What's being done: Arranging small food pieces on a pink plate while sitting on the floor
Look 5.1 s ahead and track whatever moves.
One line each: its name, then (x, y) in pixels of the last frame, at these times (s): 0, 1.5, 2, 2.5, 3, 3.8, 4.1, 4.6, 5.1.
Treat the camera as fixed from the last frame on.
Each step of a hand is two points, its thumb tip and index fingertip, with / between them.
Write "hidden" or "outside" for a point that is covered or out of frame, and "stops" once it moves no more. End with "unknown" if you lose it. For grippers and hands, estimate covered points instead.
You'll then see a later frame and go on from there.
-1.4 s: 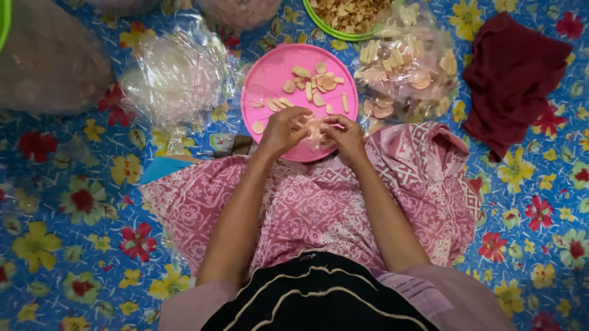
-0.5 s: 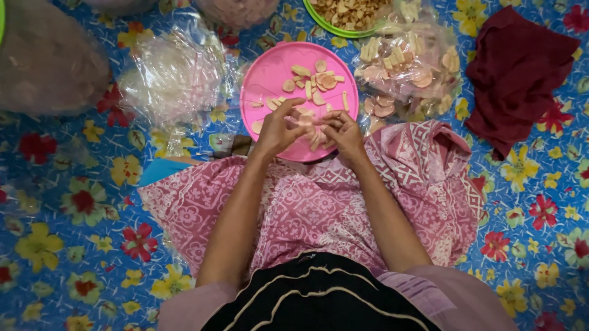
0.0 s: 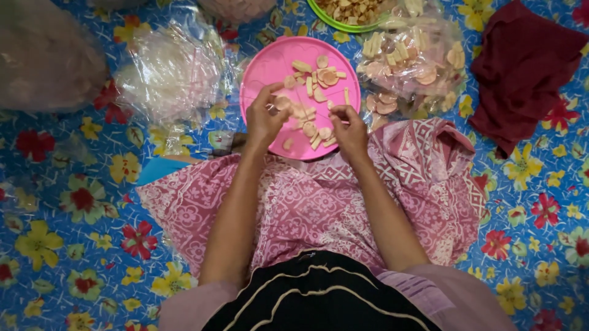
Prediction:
small clear plastic packet: (308, 112) (310, 124) (309, 120) (308, 123) (307, 124) (303, 127) (303, 119) outside hidden
left hand: (292, 111)/(283, 82) (302, 128)/(302, 104) (304, 122)/(304, 107) (305, 125)/(308, 116) (308, 126)/(308, 115) (298, 117)/(300, 118) (288, 99)/(292, 101) (286, 92)/(285, 82) (287, 98)/(285, 87)
right hand: (331, 119)/(331, 112) (318, 122)/(324, 115) (314, 122)/(321, 110) (312, 128)/(314, 121) (313, 127)/(316, 122) (314, 129)/(317, 126) (318, 126)/(317, 122) (450, 13)/(459, 11) (356, 105)/(358, 97)

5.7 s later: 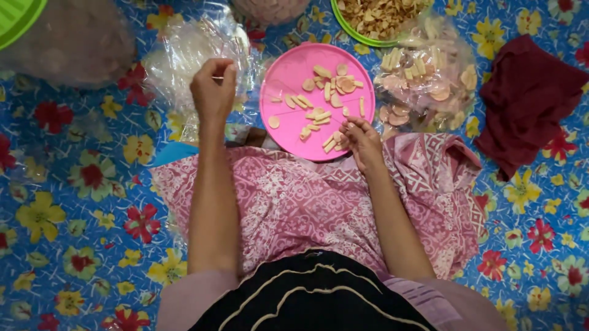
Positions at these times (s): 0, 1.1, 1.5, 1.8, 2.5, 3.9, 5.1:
small clear plastic packet: hidden (321, 90) (331, 117) (330, 120) (333, 118) stops
left hand: (232, 67)/(233, 64) (314, 100)/(309, 94) (337, 126)/(322, 101) (328, 130)/(324, 107) (331, 121)/(324, 114) (322, 119)/(321, 113) (320, 111)/(322, 104)

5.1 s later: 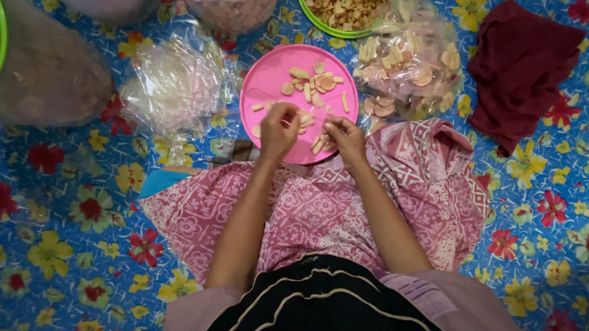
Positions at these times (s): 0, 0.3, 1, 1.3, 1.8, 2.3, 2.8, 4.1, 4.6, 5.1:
left hand: (298, 117)/(298, 111) (320, 130)/(316, 124) (315, 132)/(318, 129) (316, 131)/(319, 126) (318, 127)/(321, 124) (318, 131)/(317, 129) (316, 132)/(314, 132) (300, 130)/(304, 107) (318, 141)/(316, 122) (302, 125)/(301, 113)
right hand: (329, 127)/(329, 121) (319, 132)/(319, 129) (313, 136)/(316, 135) (313, 136)/(320, 131) (311, 137)/(320, 128) (316, 136)/(320, 127) (311, 142)/(318, 122) (324, 135)/(319, 129) (330, 139)/(321, 129) (327, 118)/(322, 110)

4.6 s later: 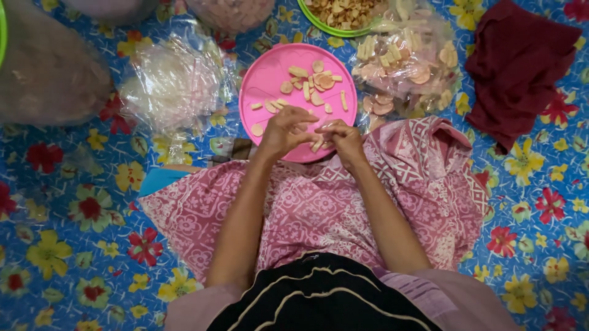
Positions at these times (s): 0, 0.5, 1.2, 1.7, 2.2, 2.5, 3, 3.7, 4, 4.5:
small clear plastic packet: (311, 127) (306, 117) (286, 100) (300, 115) (309, 121) stops
round orange cracker slices: (324, 81) (324, 81) (316, 87) (319, 117) (326, 117) (321, 121) (317, 121) stops
left hand: (317, 139)/(316, 119) (302, 123)/(300, 110) (286, 97)/(282, 86) (295, 116)/(294, 104) (300, 126)/(301, 116) (304, 128)/(306, 117) (309, 128)/(311, 113) (299, 117)/(299, 102) (302, 120)/(301, 105) (305, 125)/(305, 110)
right hand: (329, 137)/(320, 127) (326, 116)/(321, 108) (318, 95)/(313, 85) (316, 116)/(326, 111) (324, 114)/(332, 111) (322, 121)/(329, 116) (323, 119)/(322, 115) (313, 127)/(319, 112) (315, 129)/(318, 119) (317, 121)/(318, 114)

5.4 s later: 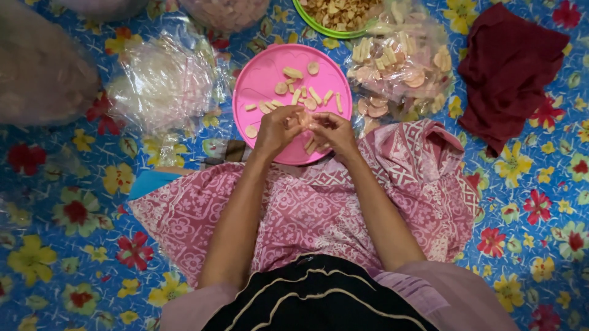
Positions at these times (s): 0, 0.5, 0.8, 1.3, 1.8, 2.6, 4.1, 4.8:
small clear plastic packet: (306, 121) (307, 120) (306, 119) (299, 116) (294, 114) (306, 120) (302, 124) (299, 130)
round orange cracker slices: (306, 120) (306, 117) (303, 118) hidden hidden (301, 117) (300, 126) (298, 131)
pale oval cracker slice: (310, 103) (310, 103) (310, 103) (310, 103) (309, 103) (313, 120) hidden hidden
left hand: (306, 131)/(305, 109) (305, 128)/(306, 103) (308, 126)/(309, 107) (289, 109)/(281, 93) (295, 112)/(289, 96) (303, 127)/(305, 104) (301, 120)/(300, 116) (299, 125)/(296, 125)
right hand: (309, 127)/(313, 115) (310, 123)/(315, 114) (311, 125)/(311, 118) (320, 124)/(319, 113) (312, 107)/(310, 96) (313, 123)/(318, 113) (304, 129)/(308, 117) (305, 131)/(308, 129)

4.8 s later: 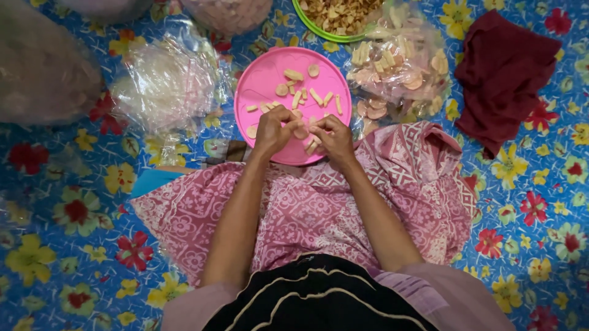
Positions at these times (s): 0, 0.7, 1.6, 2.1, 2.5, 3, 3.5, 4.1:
small clear plastic packet: (301, 130) (310, 120) hidden hidden hidden hidden hidden hidden
small clear plastic packet: hidden hidden hidden hidden hidden (224, 100) (303, 127) (300, 118)
round orange cracker slices: (300, 131) (312, 118) hidden hidden hidden hidden hidden hidden
left hand: (300, 125)/(298, 125) (295, 125)/(295, 110) (281, 107)/(281, 97) (203, 103)/(198, 97) (241, 136)/(221, 112) (224, 111)/(221, 113) (298, 133)/(300, 120) (287, 112)/(280, 103)
right hand: (307, 131)/(309, 129) (328, 116)/(327, 116) (402, 64)/(403, 56) (335, 117)/(335, 109) (334, 118)/(335, 112) (334, 118)/(335, 112) (314, 131)/(311, 120) (320, 125)/(319, 119)

